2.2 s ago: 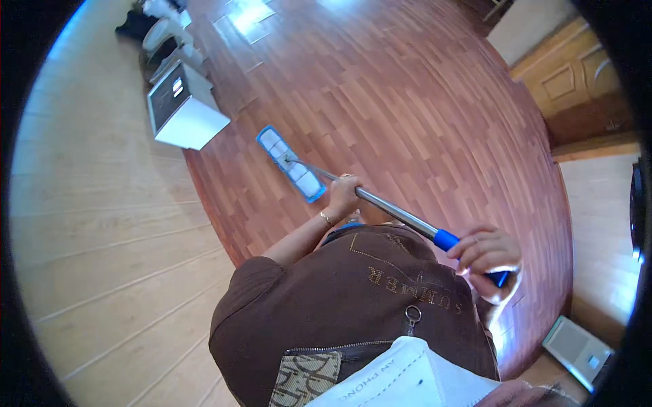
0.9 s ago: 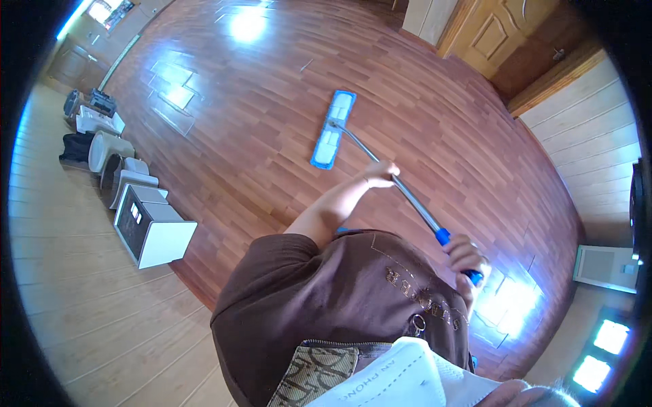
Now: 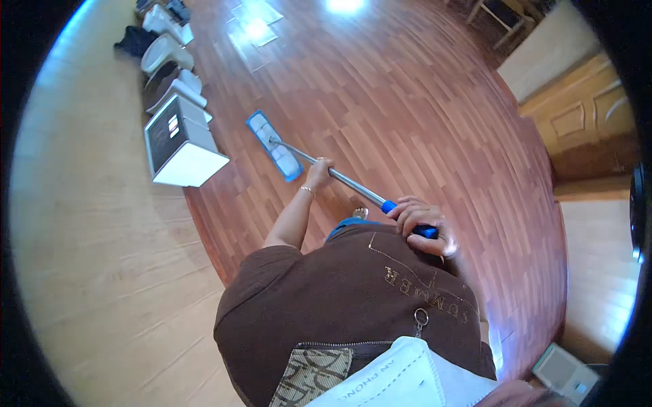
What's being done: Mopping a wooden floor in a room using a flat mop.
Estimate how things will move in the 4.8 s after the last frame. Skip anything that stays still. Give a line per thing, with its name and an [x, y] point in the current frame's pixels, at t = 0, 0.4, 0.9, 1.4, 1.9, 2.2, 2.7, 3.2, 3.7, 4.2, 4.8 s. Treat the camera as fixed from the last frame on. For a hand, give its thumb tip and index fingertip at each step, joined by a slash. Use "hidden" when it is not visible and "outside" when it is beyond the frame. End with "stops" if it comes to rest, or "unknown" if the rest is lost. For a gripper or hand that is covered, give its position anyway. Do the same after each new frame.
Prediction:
blue flat mop with metal handle: [274, 143] [274, 181] [340, 178] [386, 174] [391, 105] [399, 117] [420, 160] [429, 137] [469, 150] [513, 229] [473, 331]
left hand: [333, 174]/[332, 172] [351, 189]/[342, 191] [398, 201]/[395, 198] [410, 191]/[416, 175] outside/[498, 374] outside/[487, 395] [429, 389]/[493, 371] [400, 236]/[398, 227] [398, 190]/[392, 176] [459, 200]/[468, 188] [467, 272]/[471, 271]
right hand: [411, 242]/[411, 236] [444, 265]/[443, 258] [471, 346]/[483, 320] [439, 344]/[459, 312] [397, 199]/[403, 193] [408, 201]/[414, 194] [434, 208]/[440, 201] [369, 173]/[374, 169] [388, 155]/[393, 157] [453, 199]/[454, 198] [445, 282]/[447, 286]

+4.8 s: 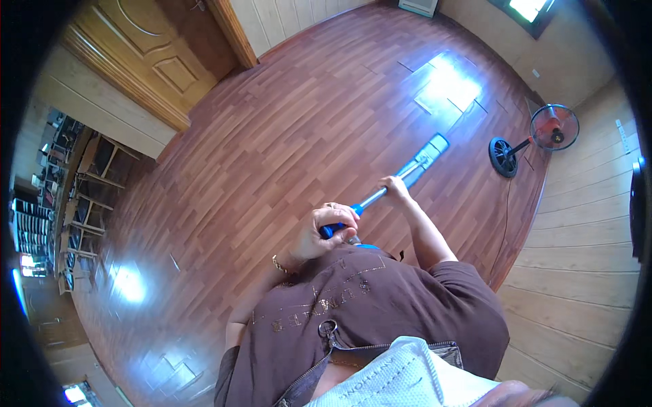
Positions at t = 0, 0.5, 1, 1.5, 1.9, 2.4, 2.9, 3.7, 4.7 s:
blue flat mop with metal handle: [422, 161] [432, 162] [355, 137] [259, 218] [240, 295] [251, 236] [334, 145] [451, 155] [390, 135]
left hand: [354, 234]/[353, 229] [361, 221]/[358, 215] [333, 240]/[329, 242] [298, 338]/[296, 338] outside outside/[291, 406] [299, 298]/[284, 275] [361, 195]/[363, 186] [274, 155]/[265, 146]
right hand: [378, 195]/[381, 192] [380, 186]/[390, 187] [336, 190]/[338, 186] [280, 262]/[274, 260] [293, 331]/[287, 331] [284, 302]/[277, 302] [313, 211]/[312, 207] [395, 188]/[397, 184] [346, 176]/[349, 172]

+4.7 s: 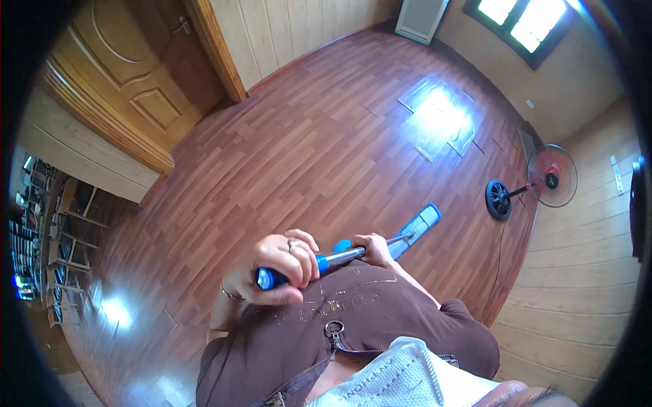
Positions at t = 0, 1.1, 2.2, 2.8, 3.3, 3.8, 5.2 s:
blue flat mop with metal handle: [411, 233] [271, 152] [235, 253] [310, 136] [333, 103] [262, 118] [193, 205]
left hand: [304, 307]/[289, 289] [330, 282]/[307, 290] outside [294, 262]/[277, 258] [337, 173]/[332, 170] [323, 171]/[316, 170] [287, 174]/[281, 175]
right hand: [351, 254]/[355, 249] [285, 228]/[287, 220] [291, 332]/[287, 333] [298, 211]/[291, 207] [327, 152]/[322, 149] [279, 166]/[271, 157] [337, 157]/[329, 157]

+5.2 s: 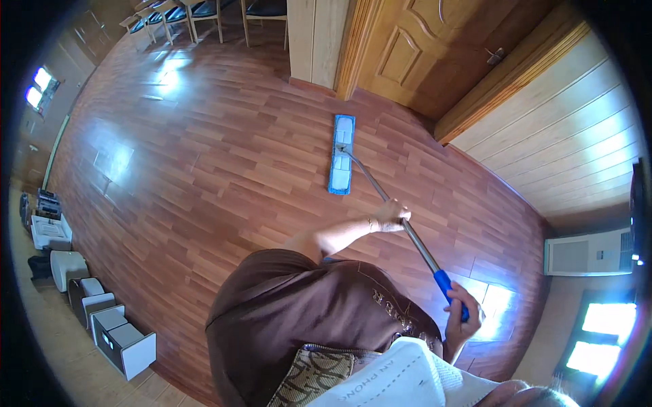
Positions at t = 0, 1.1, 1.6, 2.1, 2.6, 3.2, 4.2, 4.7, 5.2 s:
blue flat mop with metal handle: [342, 153] [231, 145] [197, 220] [265, 202] [382, 229] [385, 300] [208, 247] [161, 266] [168, 313]
left hand: [405, 227]/[402, 221] [308, 183]/[297, 185] [274, 225]/[268, 232] [335, 242]/[326, 245] [390, 295]/[387, 289] [386, 346]/[390, 345] [290, 257]/[282, 263] [234, 266]/[224, 268] [234, 294]/[229, 303]
right hand: [456, 298]/[455, 292] [349, 247]/[349, 241] [345, 281]/[339, 278] [395, 341]/[394, 333] [390, 405]/[398, 402] outside [305, 390]/[307, 387] [257, 366]/[248, 362] [281, 388]/[272, 388]

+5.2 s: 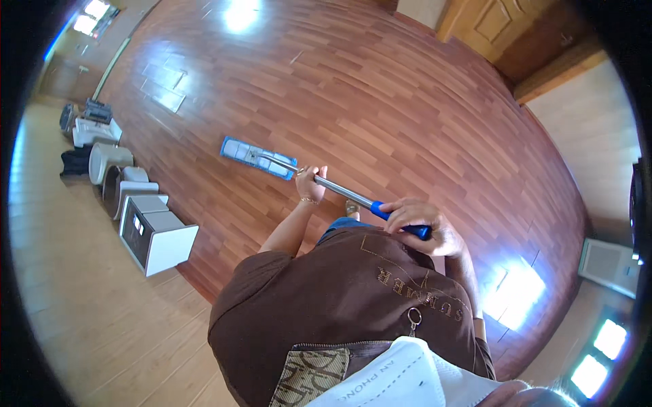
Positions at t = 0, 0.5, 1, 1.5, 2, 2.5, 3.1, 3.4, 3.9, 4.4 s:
blue flat mop with metal handle: [258, 157] [347, 149] [433, 193] [397, 203] [297, 191] [235, 213] [236, 287] [239, 310] [246, 335] [272, 360]
left hand: [326, 167]/[318, 177] [406, 202]/[391, 202] [445, 273]/[441, 266] [435, 282]/[434, 278] [391, 222]/[384, 221] [326, 201]/[318, 206] [313, 237]/[310, 242] [301, 250]/[299, 255] [287, 270]/[289, 278] [297, 287]/[302, 293]
right hand: [399, 237]/[393, 232] [451, 323]/[449, 316] outside/[459, 396] outside [416, 381]/[423, 356] [360, 320]/[357, 318] [389, 326]/[381, 324] [367, 321]/[361, 320] [349, 332]/[343, 333] [352, 348]/[350, 341]

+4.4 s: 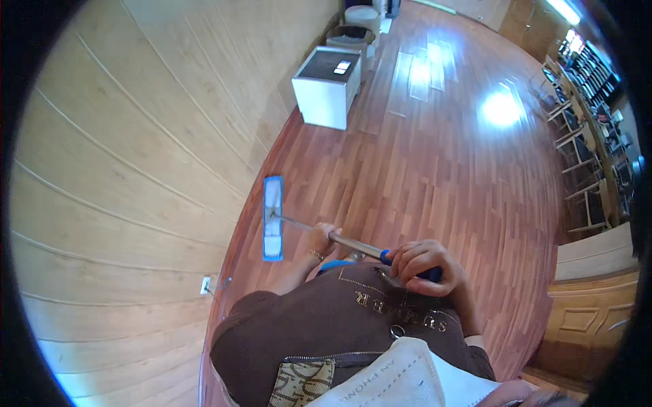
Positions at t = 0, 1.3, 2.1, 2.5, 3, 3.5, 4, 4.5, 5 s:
blue flat mop with metal handle: [273, 216] [425, 213] [416, 215] [447, 240] [455, 296] [389, 367] [293, 382] [259, 357] [286, 384]
left hand: [339, 230]/[332, 237] [375, 233]/[397, 205] [300, 181]/[292, 166] [370, 149]/[366, 139] [425, 144]/[428, 138] [447, 206]/[453, 207] [409, 323]/[420, 322] [343, 324]/[356, 341] [337, 336]/[341, 345]
right hand: [409, 288]/[408, 284] [368, 257]/[368, 237] [355, 217]/[362, 217] [392, 225]/[398, 225] [415, 246]/[417, 247] [393, 298]/[393, 303] [336, 329]/[337, 332] [311, 321]/[300, 320] [324, 351]/[318, 353]

